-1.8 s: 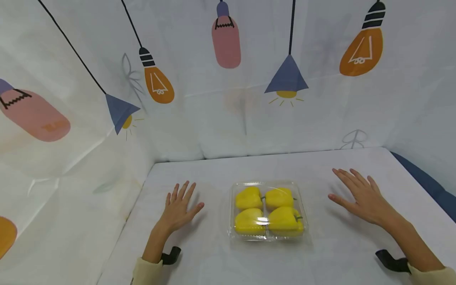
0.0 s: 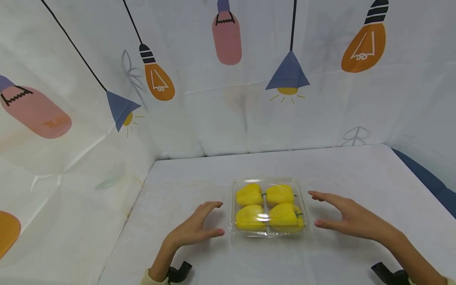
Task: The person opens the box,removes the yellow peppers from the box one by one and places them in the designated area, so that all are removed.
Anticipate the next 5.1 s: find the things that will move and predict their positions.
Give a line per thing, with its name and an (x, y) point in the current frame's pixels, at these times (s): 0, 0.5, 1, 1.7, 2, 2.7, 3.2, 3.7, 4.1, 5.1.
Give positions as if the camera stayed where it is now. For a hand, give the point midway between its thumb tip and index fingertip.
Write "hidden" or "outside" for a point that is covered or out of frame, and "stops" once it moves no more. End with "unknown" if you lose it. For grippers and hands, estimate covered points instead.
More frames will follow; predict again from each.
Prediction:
left hand: (223, 221) (227, 223) (229, 225) (231, 224) (232, 225) (232, 223) (231, 223) (230, 226) stops
right hand: (314, 211) (313, 216) (310, 221) stops

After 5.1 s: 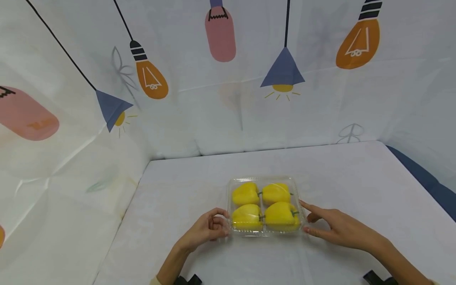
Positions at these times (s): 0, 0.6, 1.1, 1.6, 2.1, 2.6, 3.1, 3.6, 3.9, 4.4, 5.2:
left hand: (229, 228) (228, 225) (227, 220) stops
right hand: (305, 220) (309, 229) (310, 235) (310, 238) (311, 237) (312, 235) (314, 226) (314, 203) (312, 188) (306, 167) (295, 169)

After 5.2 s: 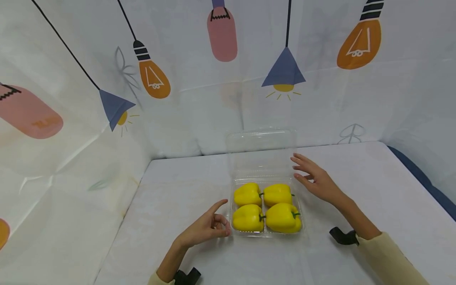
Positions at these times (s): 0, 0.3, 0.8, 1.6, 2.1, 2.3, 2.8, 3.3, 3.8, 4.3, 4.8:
right hand: (296, 169) (295, 172) (294, 174) (295, 176) (296, 177) (298, 179) (302, 189) (304, 200) (305, 207) (304, 213) (304, 214)

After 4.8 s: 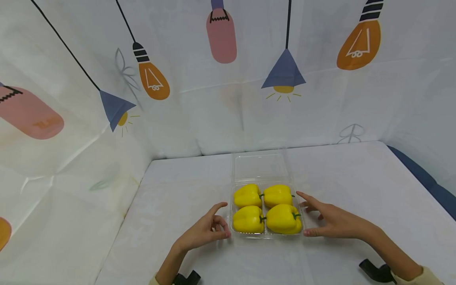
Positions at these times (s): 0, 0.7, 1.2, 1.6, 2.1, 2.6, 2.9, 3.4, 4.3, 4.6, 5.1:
left hand: (229, 221) (229, 218) (236, 216) (244, 220) (249, 220) (252, 221) (252, 221) (252, 221) (253, 221) (252, 220) (249, 216)

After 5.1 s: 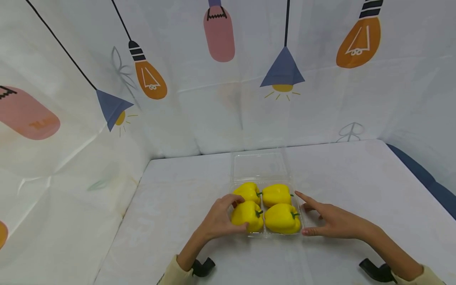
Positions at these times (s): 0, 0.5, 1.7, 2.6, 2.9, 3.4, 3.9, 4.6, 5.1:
yellow bell pepper: (247, 216) (247, 216) (235, 212) (220, 203) (217, 200) (212, 195) stops
left hand: (248, 216) (244, 213) (230, 206) (213, 199) (209, 197) (206, 193) (209, 195) stops

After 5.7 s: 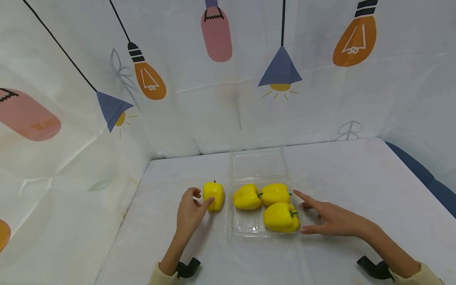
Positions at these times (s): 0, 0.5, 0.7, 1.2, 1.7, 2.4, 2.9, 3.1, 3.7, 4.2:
left hand: (206, 198) (217, 198) (224, 201) (242, 206) (254, 210) (268, 216) (275, 218) (278, 219) stops

